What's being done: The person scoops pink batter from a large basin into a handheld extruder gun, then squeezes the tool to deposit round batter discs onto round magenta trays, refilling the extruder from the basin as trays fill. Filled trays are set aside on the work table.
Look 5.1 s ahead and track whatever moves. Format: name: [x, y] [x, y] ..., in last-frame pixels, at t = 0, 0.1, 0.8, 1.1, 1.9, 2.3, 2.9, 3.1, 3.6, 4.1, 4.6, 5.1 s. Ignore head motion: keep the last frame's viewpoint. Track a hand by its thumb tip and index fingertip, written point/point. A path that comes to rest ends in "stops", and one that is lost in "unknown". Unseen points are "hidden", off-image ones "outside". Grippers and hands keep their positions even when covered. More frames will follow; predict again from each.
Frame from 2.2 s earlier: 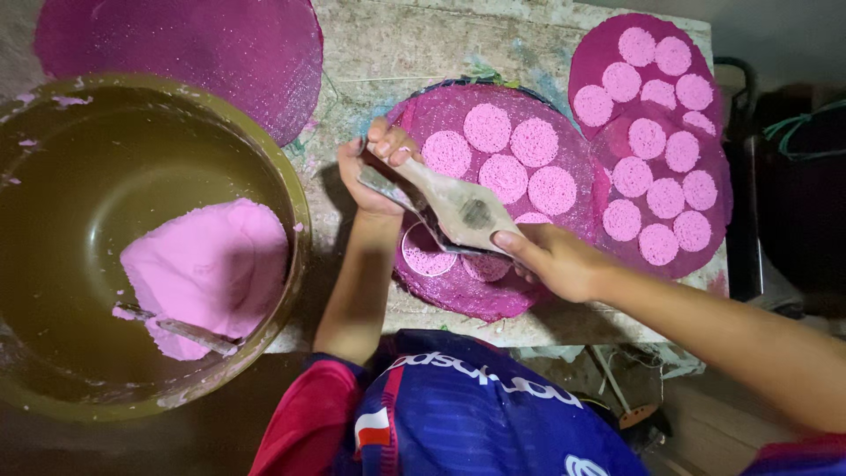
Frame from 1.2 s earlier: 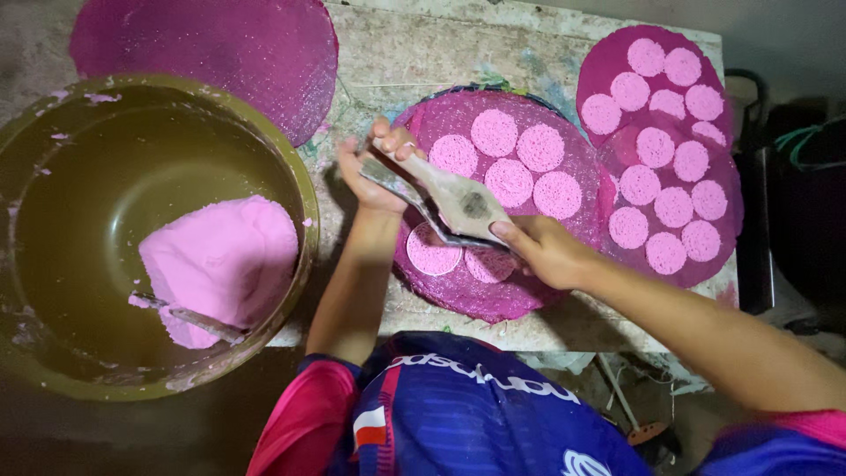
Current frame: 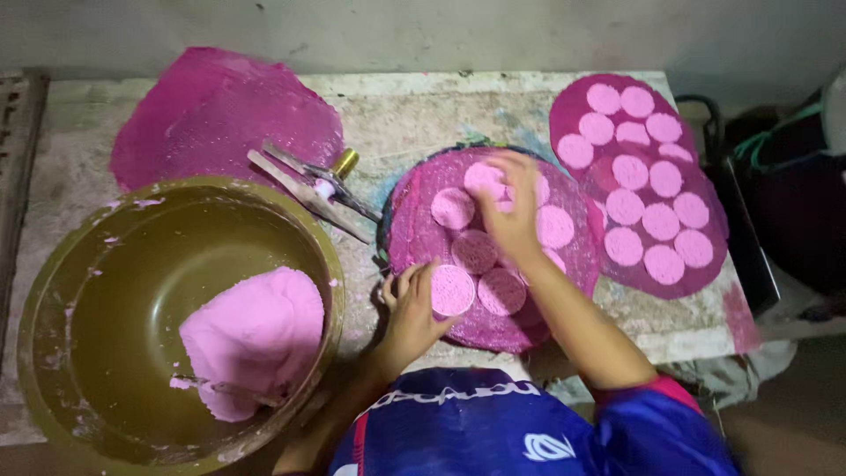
wooden hand press with brass nozzle: [317, 189] [317, 189] [317, 189] [317, 189] [317, 189] [317, 189] [317, 189] [317, 189] [309, 176] [337, 120] [516, 197] [456, 249]
white ring mold: [449, 290] [451, 289] [386, 341] [375, 340] [375, 340] [375, 340] [375, 340] [375, 340] [375, 340] [398, 332] [438, 276] [438, 276]
magenta mesh sheet with ten batter discs: [492, 246] [492, 246] [485, 244] [498, 244] [509, 250] [663, 295] [677, 277] [659, 258] stops
left hand: [459, 322]/[435, 261] [462, 319]/[436, 261] [412, 341]/[382, 305] [446, 217]/[444, 192] [497, 173]/[487, 170] [651, 218]/[639, 212] [583, 198]/[583, 178] [436, 268]/[436, 251] [362, 330]/[335, 310] [391, 328]/[385, 326] [423, 242]/[412, 232] [334, 199]/[367, 209]
right hand: [478, 190]/[487, 163] [553, 219]/[561, 200] [576, 264]/[592, 253] [578, 261]/[591, 248] [611, 264]/[608, 261] [790, 328]/[789, 329] [725, 274]/[735, 263] [586, 220]/[586, 204] [324, 201]/[329, 151] [359, 179]/[356, 169] [553, 247]/[523, 243] [494, 249]/[518, 291]

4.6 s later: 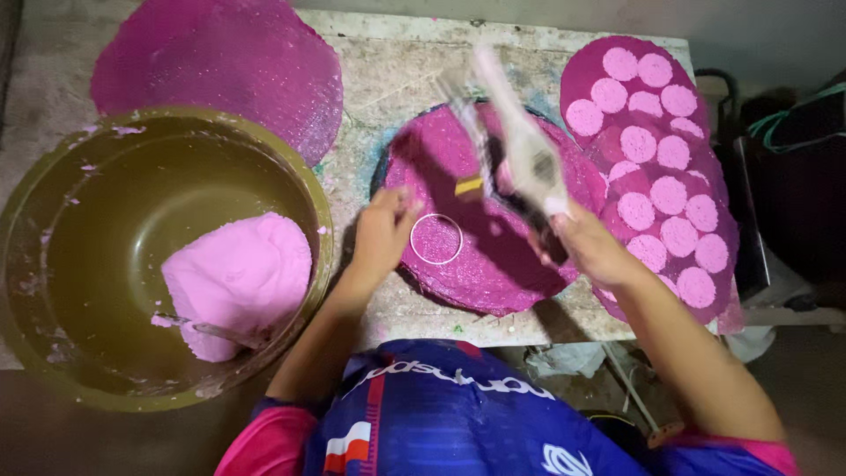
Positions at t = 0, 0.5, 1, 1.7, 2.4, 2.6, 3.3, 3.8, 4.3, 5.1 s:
wooden hand press with brass nozzle: [522, 161] [454, 212] [455, 211] [455, 211] [452, 199] [540, 196] [575, 226] [504, 384] [84, 334] [35, 295]
white ring mold: [436, 239] [436, 239] [436, 239] [436, 239] [436, 239] [436, 232] [440, 174] stops
batter-coated metal knife: [211, 331] [211, 331] [211, 331] [211, 331] [211, 331] [211, 331] [211, 331] [211, 331] [211, 331] [178, 313]
left hand: [421, 202]/[410, 191] [330, 147]/[363, 160] [343, 151]/[372, 165] [347, 150]/[372, 164] [329, 147]/[366, 128] [446, 255]/[418, 192] [529, 271]/[548, 213] [486, 398]/[496, 369] [137, 346]/[146, 341] [32, 294]/outside
right hand: [556, 216]/[524, 211] [493, 214]/[515, 261] [484, 215]/[507, 238] [483, 212]/[506, 240] [497, 220]/[485, 222] [580, 241]/[534, 236] [596, 294]/[584, 280] [585, 406]/[567, 344] [392, 369]/[407, 325] [215, 311]/[230, 303]

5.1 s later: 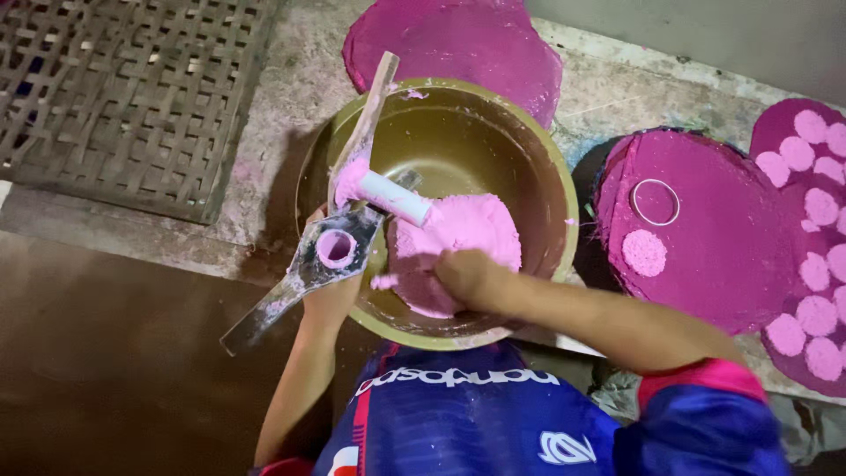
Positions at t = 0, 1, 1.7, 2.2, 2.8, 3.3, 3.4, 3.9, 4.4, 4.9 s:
wooden hand press with brass nozzle: [341, 231] [357, 222] [409, 228] [403, 217] [385, 196] [401, 199] [367, 186] [391, 175] [353, 132] [482, 286]
batter-coated metal knife: [412, 275] [491, 299] [476, 250] [485, 245] [491, 216] [470, 227] [474, 195] [458, 183] [437, 266] [426, 271]
left hand: [367, 231]/[350, 208] [381, 229]/[368, 202] [419, 243]/[419, 220] [416, 229]/[405, 190] [412, 209]/[384, 142] [407, 205]/[401, 175] [399, 194]/[394, 168] [415, 196]/[396, 151] [378, 169]/[375, 162] [474, 303]/[486, 276]
right hand: [434, 281]/[444, 276] [521, 306]/[513, 301] [535, 283]/[526, 268] [541, 277]/[512, 251] [577, 263]/[565, 241] [527, 268]/[515, 244] [552, 249]/[546, 213] [498, 237]/[491, 214] [484, 294]/[463, 252] [623, 299]/[613, 200]

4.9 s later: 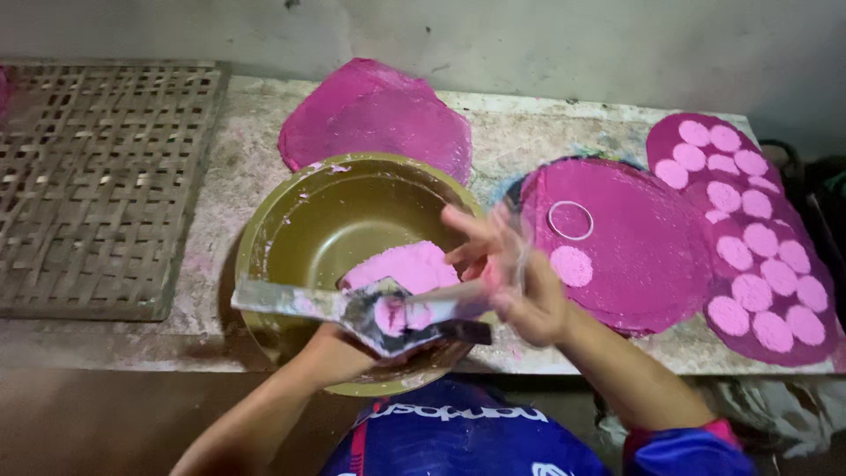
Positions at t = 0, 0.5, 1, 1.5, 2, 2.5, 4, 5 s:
wooden hand press with brass nozzle: [394, 315] [389, 359] [594, 314] [789, 281] [749, 246] [746, 289] [655, 255] [649, 248]
white ring mold: [570, 221] [570, 221] [570, 221] [570, 221] [570, 221] [596, 280] [622, 278] [622, 278]
round tray stacked with magenta mesh sheets: [613, 246] [613, 246] [613, 246] [631, 240] [610, 239] stops
left hand: [406, 336]/[413, 309] [399, 368]/[408, 332] [548, 322]/[551, 280] [549, 214]/[541, 204] [539, 267]/[508, 243] [601, 309]/[591, 241] [566, 201]/[583, 203] [573, 184]/[586, 185]
right hand: [489, 297]/[460, 219] [466, 397]/[464, 318] [655, 402]/[601, 325] [773, 360]/[736, 321] [758, 317]/[707, 286] [761, 362]/[721, 324] [701, 272]/[714, 318] [685, 266]/[692, 307]

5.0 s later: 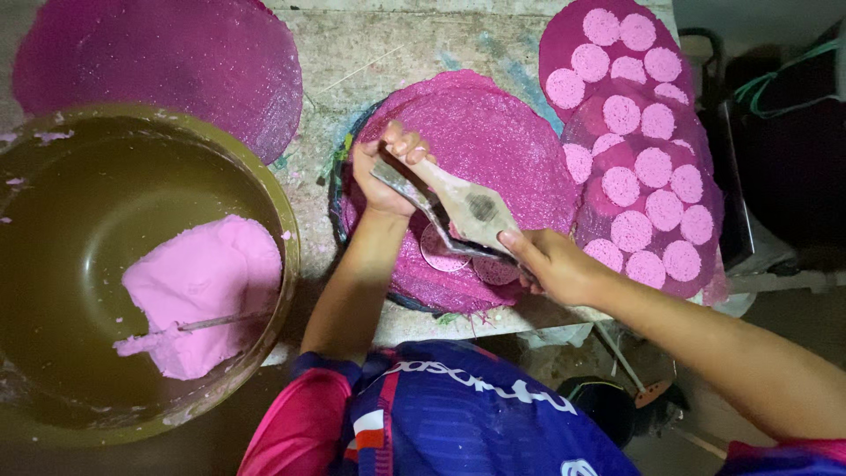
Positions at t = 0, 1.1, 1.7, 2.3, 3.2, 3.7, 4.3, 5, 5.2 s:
wooden hand press with brass nozzle: [467, 214] [614, 232] [592, 227] [556, 229] [450, 226] [424, 222] [445, 207] [586, 218] [617, 240]
white ring mold: [446, 247] [397, 193] [408, 212] [436, 241] [428, 246] [428, 246] [428, 246] [430, 240] [414, 207]
left hand: [370, 135]/[386, 137] [398, 224]/[343, 157] [411, 242]/[409, 236] [433, 264]/[427, 222] [346, 165]/[365, 184] [313, 155]/[339, 176] [333, 146]/[357, 164] [432, 272]/[422, 206] [423, 235]/[398, 170]
right hand: [506, 234]/[522, 274] [641, 299]/[579, 261] [621, 284]/[559, 259] [591, 287]/[538, 288] [482, 242]/[505, 252] [459, 237]/[466, 239] [474, 223]/[490, 223] [614, 277]/[562, 260] [636, 298]/[582, 285]

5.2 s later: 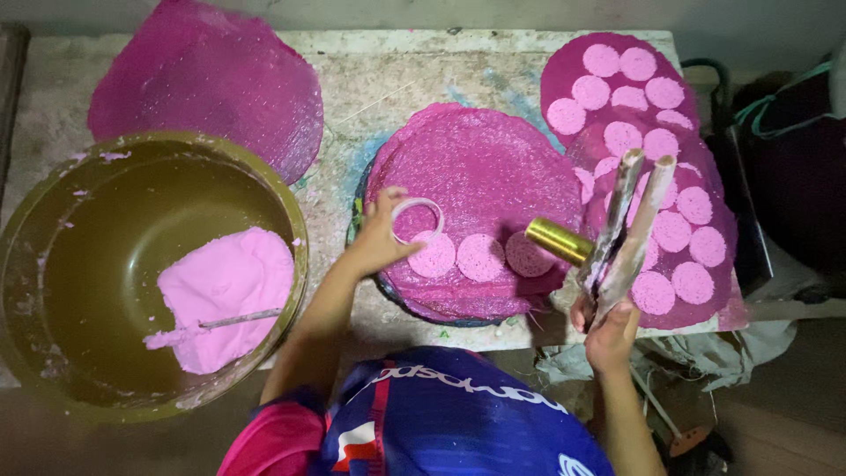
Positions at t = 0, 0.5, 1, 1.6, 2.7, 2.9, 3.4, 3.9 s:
wooden hand press with brass nozzle: [612, 254] [462, 372] [454, 432] [119, 313] [12, 347] outside [75, 305] [100, 284]
white ring mold: [416, 222] [401, 186] stops
batter-coated metal knife: [214, 325] [214, 325] [214, 325] hidden [177, 322] [212, 313] [134, 271] [111, 290]
left hand: [424, 248]/[402, 189] [480, 366]/[488, 351] [399, 424]/[416, 405] [116, 351]/[138, 314] [58, 330]/[40, 317] [35, 319]/outside [111, 303]/[71, 247] [125, 292]/[103, 241]
right hand: [630, 311]/[581, 301] [535, 411]/[569, 356] [530, 465]/[537, 427] [185, 247]/[116, 212] [188, 316]/[198, 312] [237, 329]/[212, 314] [157, 268]/[158, 251] [175, 307]/[139, 279]

